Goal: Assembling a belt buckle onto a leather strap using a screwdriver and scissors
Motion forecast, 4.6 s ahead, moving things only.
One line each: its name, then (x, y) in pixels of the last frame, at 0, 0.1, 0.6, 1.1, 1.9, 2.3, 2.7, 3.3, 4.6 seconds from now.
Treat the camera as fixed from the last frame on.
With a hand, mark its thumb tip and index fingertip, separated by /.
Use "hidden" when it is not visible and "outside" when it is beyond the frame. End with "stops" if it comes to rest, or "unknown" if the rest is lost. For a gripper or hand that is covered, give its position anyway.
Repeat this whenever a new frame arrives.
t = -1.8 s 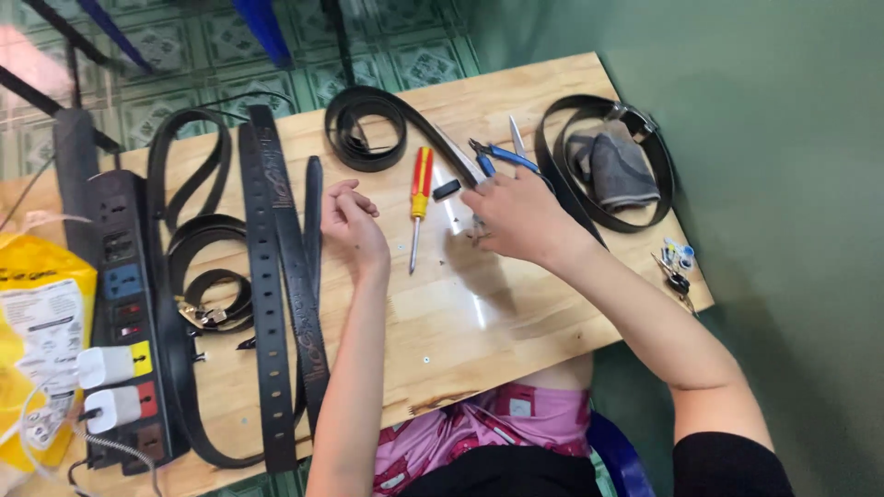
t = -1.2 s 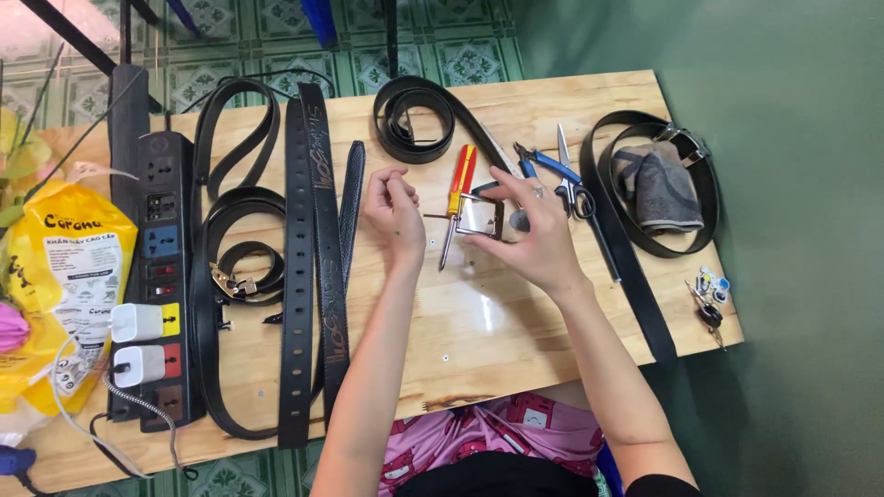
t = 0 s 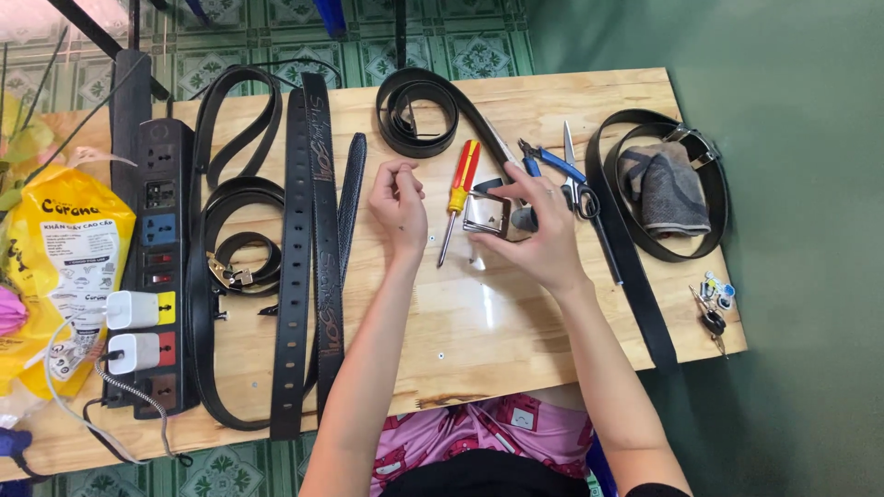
silver belt buckle frame: (485, 214) (481, 211) (491, 206) (501, 206) (506, 203) (504, 202) (504, 203) (490, 196) (486, 207)
left hand: (403, 167)/(415, 165) (419, 171)/(433, 171) (474, 196)/(474, 154) (469, 194)/(479, 163) (488, 216)/(490, 163) (489, 218)/(487, 163) (486, 222)/(483, 165) (481, 214)/(470, 165) (475, 211)/(465, 173)
right hand: (469, 236)/(506, 164) (467, 232)/(496, 164) (472, 220)/(503, 163) (487, 218)/(507, 183) (492, 210)/(510, 184) (494, 213)/(513, 178) (492, 216)/(546, 160) (492, 221)/(514, 171) (491, 233)/(501, 184)

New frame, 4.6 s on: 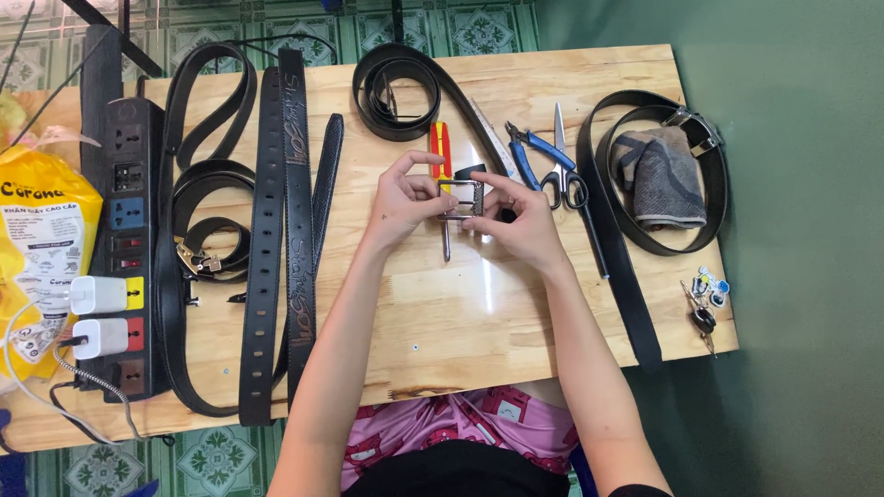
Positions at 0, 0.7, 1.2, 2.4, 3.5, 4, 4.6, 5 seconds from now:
left hand: (450, 203)/(441, 162) (453, 197)/(436, 153) (450, 198)/(431, 140) (452, 194)/(441, 171) (458, 213)/(450, 161) (455, 215)/(451, 166) (457, 207)/(452, 184) (456, 206)/(449, 169)
right hand: (463, 227)/(473, 175) (464, 236)/(468, 181) (462, 236)/(465, 185) (472, 221)/(466, 178) (475, 229)/(470, 175) (473, 232)/(466, 179) (477, 212)/(478, 165) (482, 207)/(486, 163)

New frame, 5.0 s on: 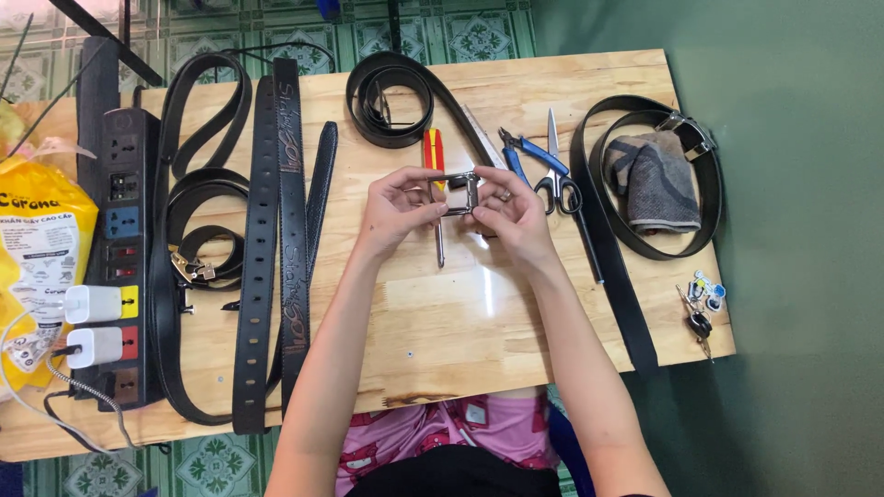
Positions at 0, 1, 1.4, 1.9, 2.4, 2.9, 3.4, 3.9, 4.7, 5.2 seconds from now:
silver belt buckle frame: (456, 193) (382, 198) stops
red and yellow screwdriver: (437, 185) (440, 188) (439, 175) (464, 152) (464, 152) (464, 152) (465, 159) (455, 172) (460, 164) (460, 164)
tiny metal screw: hidden hidden hidden (456, 261) (465, 236) (473, 210) (458, 204) (443, 198) (456, 194) (454, 197)
left hand: (449, 211)/(441, 174) (376, 187)/(383, 162) (363, 186)/(371, 161) (460, 268)/(450, 250) (456, 243)/(452, 244) (465, 214)/(468, 213) (465, 209)/(461, 212) (442, 198)/(440, 198) (452, 201)/(451, 187) (450, 199)/(451, 176)
right hand: (474, 213)/(477, 169) (439, 257)/(446, 249) (450, 244)/(435, 226) (499, 195)/(482, 196) (495, 197)/(488, 194) (494, 191)/(491, 190) (491, 192)/(490, 201) (459, 204)/(474, 216) (466, 200)/(463, 191) (459, 200)/(462, 189)

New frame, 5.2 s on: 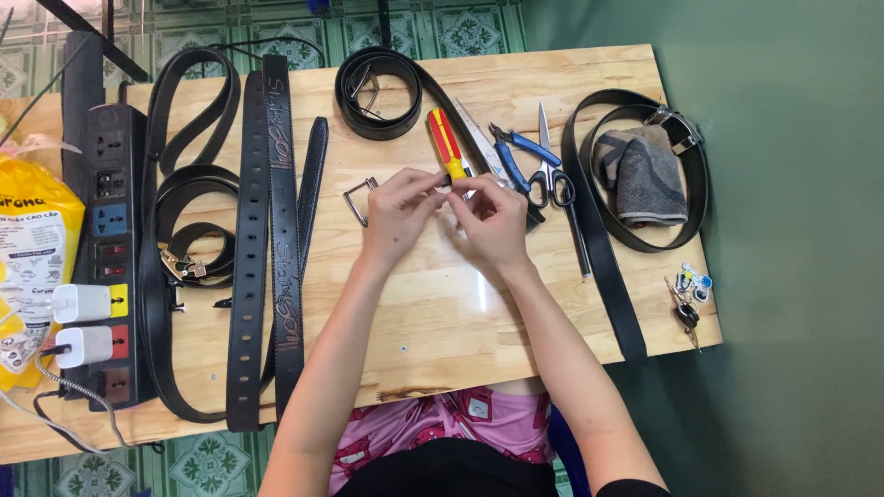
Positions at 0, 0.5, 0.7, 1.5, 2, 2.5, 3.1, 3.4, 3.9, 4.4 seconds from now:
left hand: (442, 194)/(442, 171) (449, 200)/(463, 180) (449, 201)/(458, 171) (440, 191)/(436, 165) (445, 193)/(431, 164) (447, 190)/(436, 168) (449, 197)/(436, 170) (447, 200)/(442, 184) (443, 212)/(438, 194) (441, 205)/(435, 188)
right hand: (450, 195)/(453, 184) (453, 187)/(456, 187) (460, 189)/(464, 187) (454, 195)/(459, 200) (446, 201)/(452, 203) (445, 201)/(452, 201) stops

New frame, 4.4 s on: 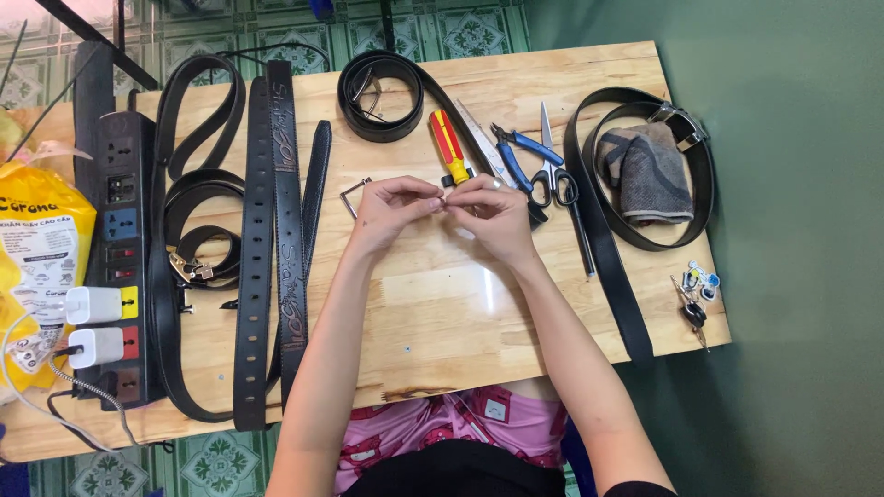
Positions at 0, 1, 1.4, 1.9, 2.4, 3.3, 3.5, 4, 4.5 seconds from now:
red and yellow screwdriver: (453, 160) (453, 160) (453, 160) (453, 160) (452, 169) (548, 155) (547, 151) (557, 154) (546, 155)
tiny metal screw: (443, 202) hidden hidden hidden hidden hidden hidden hidden (469, 213)
left hand: (442, 204)/(436, 188) (433, 189)/(430, 175) (435, 190)/(432, 175) (436, 192)/(431, 178) (421, 179)/(418, 165) (443, 197)/(441, 173) (449, 200)/(447, 175) (453, 202)/(449, 174) (472, 219)/(472, 196)
right hand: (443, 208)/(446, 199) (485, 223)/(495, 210) (471, 249)/(483, 237) (473, 245)/(479, 237) (449, 213)/(457, 208) (509, 169)/(522, 148) stops

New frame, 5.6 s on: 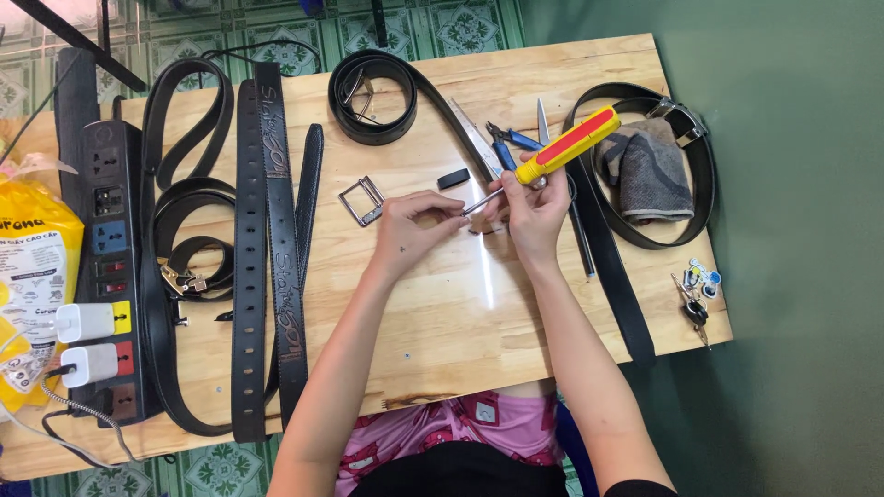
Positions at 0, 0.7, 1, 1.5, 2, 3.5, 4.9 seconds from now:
red and yellow screwdriver: (546, 159) (556, 156) (554, 160) (556, 161) (547, 156) (481, 173) (465, 183)
left hand: (466, 219)/(465, 203) (458, 210)/(456, 184) (465, 218)/(461, 186) (465, 217)/(462, 187) (462, 215)/(459, 190) (457, 226)/(464, 184) (450, 228)/(451, 175)
right hand: (506, 173)/(523, 155) (523, 165)/(539, 152) (516, 168)/(534, 155) (517, 169)/(535, 156) (508, 171)/(530, 147) (463, 196)/(466, 188) (450, 198)/(453, 198)

